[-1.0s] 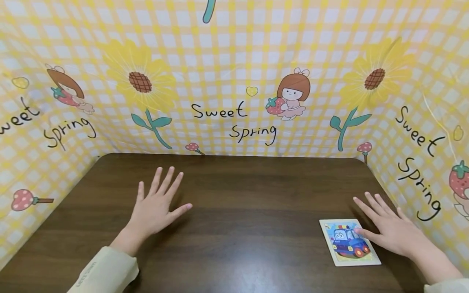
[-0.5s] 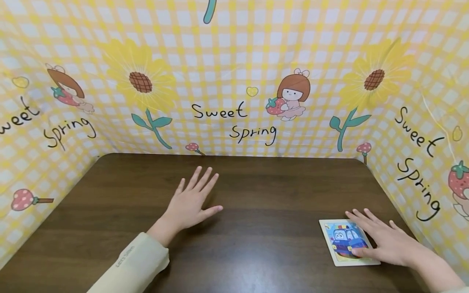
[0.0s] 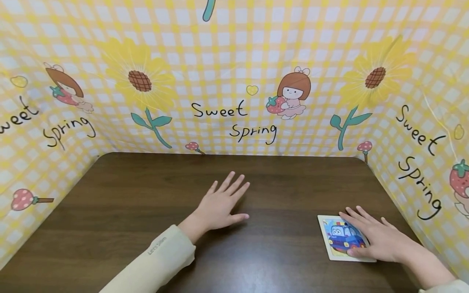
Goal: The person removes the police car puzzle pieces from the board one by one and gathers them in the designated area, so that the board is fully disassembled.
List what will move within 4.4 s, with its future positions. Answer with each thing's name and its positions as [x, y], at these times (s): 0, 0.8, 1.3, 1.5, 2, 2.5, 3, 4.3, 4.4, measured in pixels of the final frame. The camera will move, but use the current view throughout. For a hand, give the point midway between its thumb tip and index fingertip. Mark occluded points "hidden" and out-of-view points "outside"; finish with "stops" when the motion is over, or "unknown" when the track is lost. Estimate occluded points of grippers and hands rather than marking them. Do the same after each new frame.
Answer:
police car puzzle board: [346, 238] [332, 235] [321, 235] [316, 236] [305, 233] [295, 231] [280, 232] [240, 227] [239, 228]
blue and yellow corner puzzle piece: [329, 224] [316, 221] [306, 222] [302, 222] [292, 220] [283, 219] [268, 219] [228, 215] [228, 215]
puzzle piece with red siren light: [341, 224] hidden hidden hidden hidden hidden [280, 219] [240, 215] [239, 215]
dark blue puzzle piece with car eye: [333, 237] [319, 233] [309, 234] [304, 235] [294, 233] [284, 230] [269, 231] [228, 226] [228, 227]
left hand: [242, 198] [286, 223] [289, 233] [287, 234] [278, 234] [267, 232] [254, 232] [216, 227] [215, 227]
right hand: [331, 230] [316, 228] [304, 229] [299, 229] [290, 226] [283, 227] [274, 230] [237, 225] [236, 225]

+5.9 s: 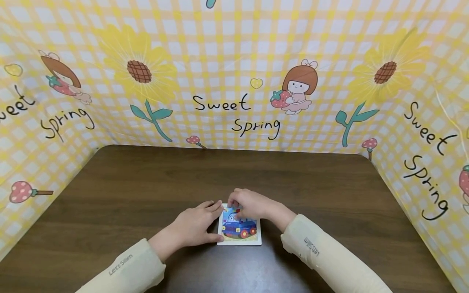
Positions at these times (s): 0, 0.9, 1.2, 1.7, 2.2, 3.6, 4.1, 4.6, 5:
blue and yellow corner puzzle piece: [228, 212] [229, 212] [229, 211] [229, 211] [228, 210] [241, 200] [259, 195] [270, 201] [275, 202]
right hand: [224, 212] [223, 212] [223, 211] [223, 210] [220, 212] [232, 194] [251, 191] [263, 197] [268, 199]

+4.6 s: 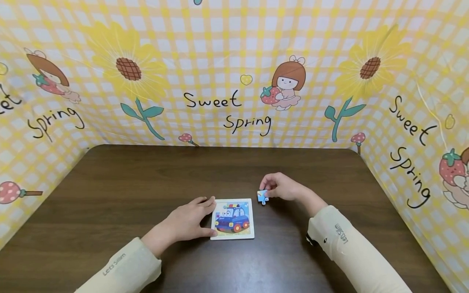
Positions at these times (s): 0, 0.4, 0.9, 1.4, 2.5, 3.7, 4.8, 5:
puzzle piece with red siren light: [232, 206] [232, 206] [232, 206] [232, 206] [232, 206] [232, 205] [246, 197] [253, 194]
right hand: [255, 192] [260, 194] [258, 188] [231, 195] [220, 208] [221, 207] [235, 193] [242, 192]

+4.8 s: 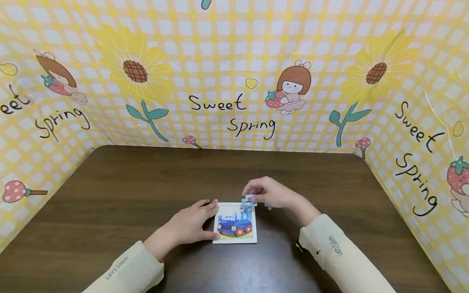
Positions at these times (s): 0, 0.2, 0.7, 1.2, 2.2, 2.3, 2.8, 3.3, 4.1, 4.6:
puzzle piece with red siren light: [250, 200] [257, 198] [279, 197] [289, 198] [288, 205] stops
right hand: [238, 196] [246, 195] [268, 193] [278, 196] [264, 195] [254, 197] [234, 210] [236, 214] [235, 210] [235, 205]

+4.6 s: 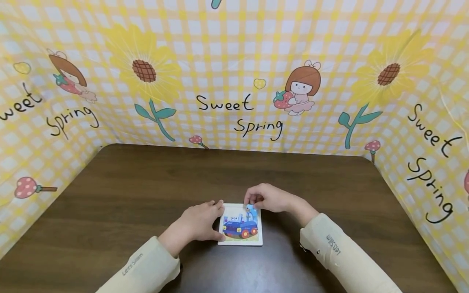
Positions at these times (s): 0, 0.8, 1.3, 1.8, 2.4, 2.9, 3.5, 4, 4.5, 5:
light blue corner puzzle piece: [251, 210] [261, 204] [276, 202] [297, 200] [313, 203] [314, 208] stops
right hand: [241, 206] [251, 198] [267, 196] [286, 194] [302, 196] [303, 200] [288, 195] [261, 196] [234, 205] [227, 216]

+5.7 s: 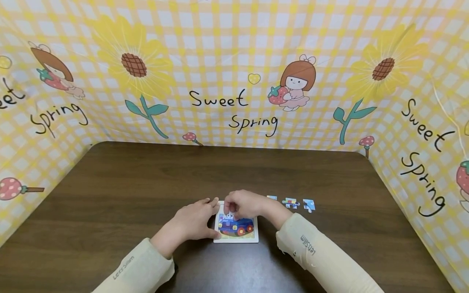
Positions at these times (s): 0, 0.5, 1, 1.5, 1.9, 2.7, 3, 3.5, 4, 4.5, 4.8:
dark blue puzzle piece with car eye: [226, 221] [226, 221] [225, 219] [226, 219] [239, 213] [270, 207] [274, 212] [276, 217] stops
right hand: [223, 216] [220, 218] [220, 216] [220, 213] [231, 207] [262, 203] [266, 207] [269, 212] [265, 209] [240, 212] [233, 214]

